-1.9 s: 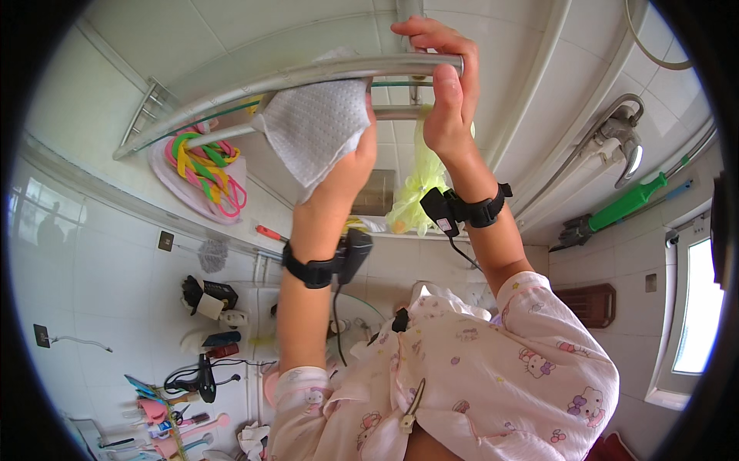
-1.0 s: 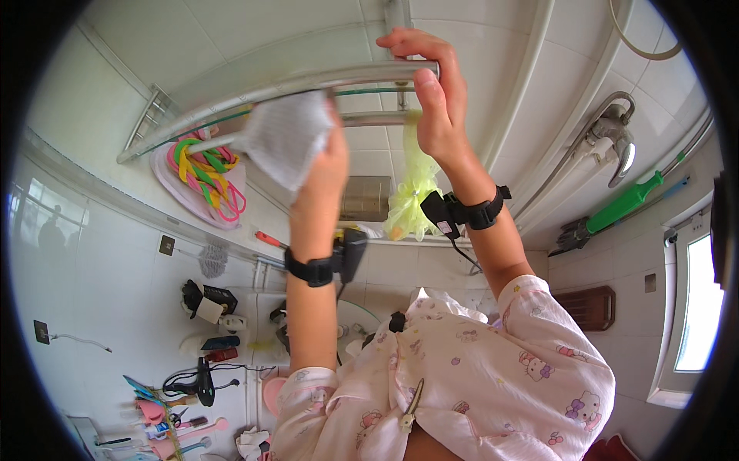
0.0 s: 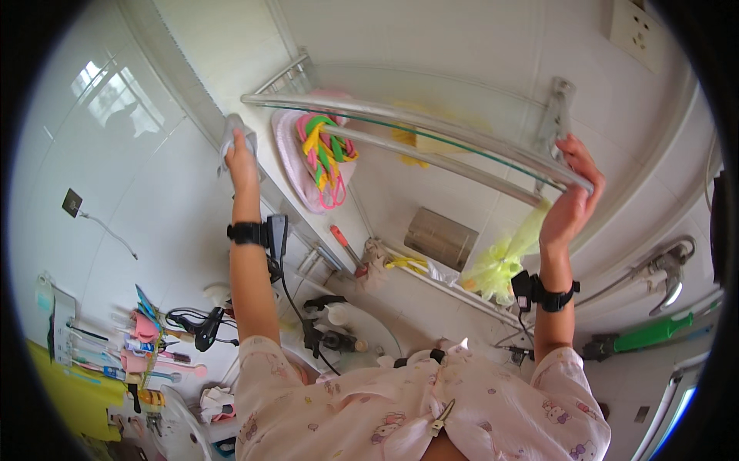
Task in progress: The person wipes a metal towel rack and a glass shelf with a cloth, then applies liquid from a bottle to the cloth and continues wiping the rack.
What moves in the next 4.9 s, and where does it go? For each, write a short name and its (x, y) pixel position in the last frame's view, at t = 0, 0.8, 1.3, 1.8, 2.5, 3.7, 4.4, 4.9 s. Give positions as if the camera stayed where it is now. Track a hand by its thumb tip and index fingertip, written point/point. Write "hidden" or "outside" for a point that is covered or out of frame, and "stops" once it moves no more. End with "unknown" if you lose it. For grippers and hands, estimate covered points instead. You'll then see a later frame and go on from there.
grey cleaning cloth: (234, 138) (248, 116) (267, 111) (271, 112) (294, 111) (332, 132) (397, 136) (588, 256)
left hand: (232, 128)/(245, 138) (243, 106)/(249, 102) (276, 106)/(279, 109) (284, 92)/(295, 121) (312, 99)/(325, 118) (348, 127)/(344, 147) (450, 155)/(446, 155) (597, 303)/(601, 270)
right hand: (579, 183)/(572, 160) (586, 207)/(579, 173) (576, 203)/(572, 173) (577, 198)/(566, 167) (589, 208)/(565, 173) (608, 233)/(580, 177) (636, 247)/(634, 193) (650, 317)/(652, 284)

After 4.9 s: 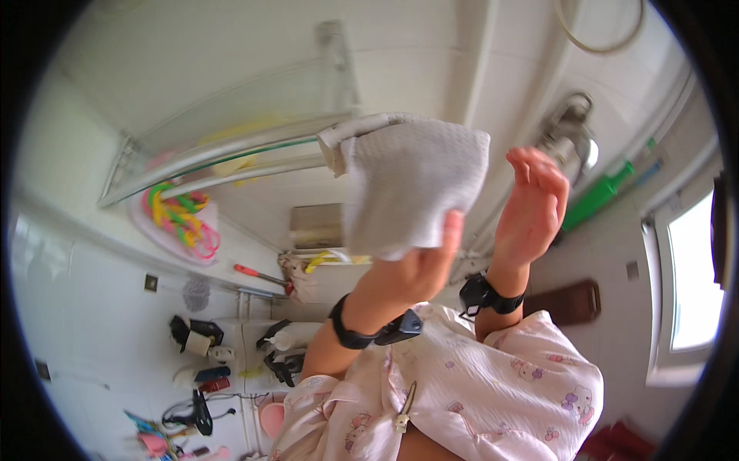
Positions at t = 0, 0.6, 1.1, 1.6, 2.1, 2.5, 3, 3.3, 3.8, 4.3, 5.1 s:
grey cleaning cloth: (410, 184) (504, 236) (475, 280) (462, 237) (458, 169) (346, 61) (340, 50) (344, 69) (256, 33) (151, 15) (353, 62)
left hand: (451, 228)/(441, 189) (506, 263)/(526, 239) (453, 265)/(466, 257) (444, 246)/(447, 250) (346, 252)/(362, 197) (203, 94)/(214, 105) (198, 89)/(203, 111) (201, 97)/(211, 112) (186, 102)/(197, 114) (173, 112)/(181, 125) (200, 104)/(208, 120)
right hand: (550, 203)/(532, 166) (518, 274)/(515, 226) (521, 275)/(504, 286) (504, 257)/(498, 225) (490, 147)/(462, 124) (342, 56)/(331, 45) (339, 37)/(317, 22) (334, 50)/(316, 40) (200, 58)/(205, 47) (163, 73)/(170, 64) (343, 50)/(317, 43)

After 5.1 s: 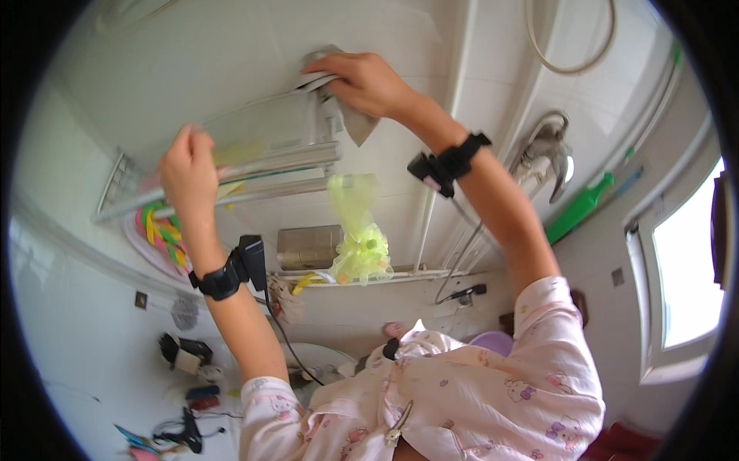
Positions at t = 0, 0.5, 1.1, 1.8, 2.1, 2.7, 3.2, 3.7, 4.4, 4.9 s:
grey cleaning cloth: (341, 92) (331, 98) (359, 155) (384, 133) (360, 101) (359, 117) (327, 103) (214, 125) (184, 134) (143, 173)
left hand: (198, 128)/(205, 143) (207, 127)/(208, 147) (205, 127)/(210, 140) (198, 133)/(207, 149) (194, 137)/(204, 151) (201, 133)/(210, 148) (220, 126)/(220, 138) (175, 248)/(183, 244) (84, 238)/(64, 245) (76, 201)/(45, 211)
right hand: (332, 80)/(308, 72) (330, 83)/(309, 80) (376, 149)/(348, 141) (385, 168)/(372, 170) (362, 104)/(349, 95) (355, 80)/(342, 73) (294, 111)/(298, 99) (204, 137)/(202, 134) (163, 143)/(166, 141) (126, 171)/(126, 171)

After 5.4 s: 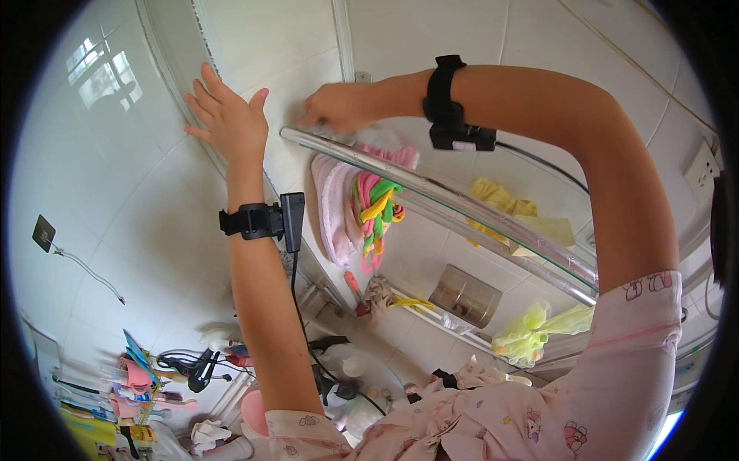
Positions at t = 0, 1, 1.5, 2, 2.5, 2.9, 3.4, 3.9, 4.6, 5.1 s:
grey cleaning cloth: (346, 134) (404, 122) (401, 123) (404, 129) (401, 129) (400, 130) (396, 133) (398, 131) (354, 112) (308, 137)
right hand: (335, 118)/(315, 122) (379, 107)/(380, 108) (379, 107)/(378, 107) (375, 119)/(371, 116) (372, 111)/(357, 108) (365, 118)/(363, 115) (365, 118)/(344, 117) (369, 116)/(351, 120) (348, 93)/(331, 98) (347, 173)/(353, 168)

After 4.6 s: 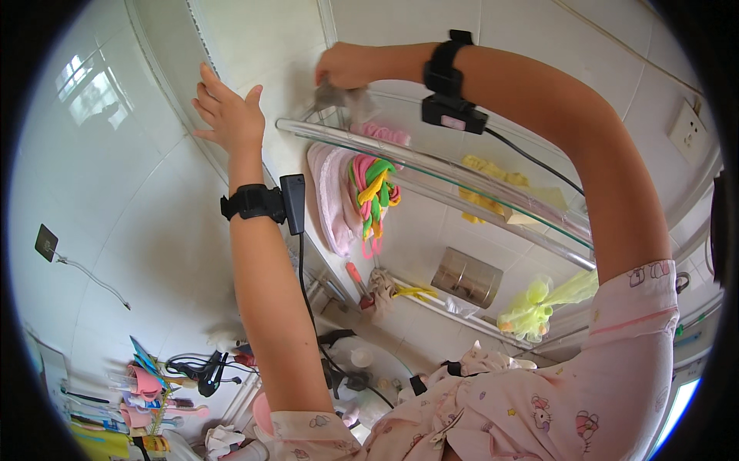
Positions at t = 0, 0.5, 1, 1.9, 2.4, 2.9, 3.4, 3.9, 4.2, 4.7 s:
grey cleaning cloth: (344, 101) (303, 125) (399, 244) (239, 125) (319, 115) (573, 215) (587, 324) (496, 255) (542, 242) (588, 257)
right hand: (338, 84)/(322, 90) (342, 157)/(347, 152) (394, 233)/(382, 252) (644, 267)/(646, 245) (644, 301)/(647, 284) (600, 314)/(601, 303) (581, 360)/(597, 338) (549, 347)/(551, 327) (561, 336)/(563, 319) (556, 324)/(556, 310)

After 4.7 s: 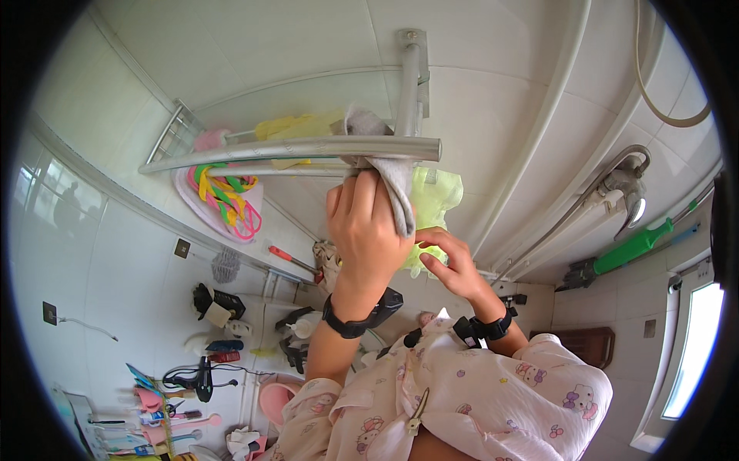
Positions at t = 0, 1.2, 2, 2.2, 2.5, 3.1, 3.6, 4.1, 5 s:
grey cleaning cloth: (381, 167) (415, 179) (262, 321) (256, 342) (259, 342) (272, 323) (285, 361) (338, 455) outside
pale yellow flat scrub cloth: (323, 124) (323, 124) (323, 124) (310, 132) (329, 137) (377, 152) (374, 158) (374, 158) hidden
left hand: (394, 199)/(379, 181) (413, 162)/(392, 144) (258, 318)/(245, 308) (250, 342)/(239, 336) (251, 342)/(243, 336) (265, 320)/(255, 312) (285, 364)/(271, 360) (340, 455)/(335, 457) outside
right hand: (425, 256)/(415, 238) (454, 248)/(447, 232) (300, 225)/(282, 197) (275, 180)/(269, 147) (316, 149)/(306, 130) (393, 171)/(361, 153) (383, 285)/(365, 283) (361, 388)/(350, 391) outside

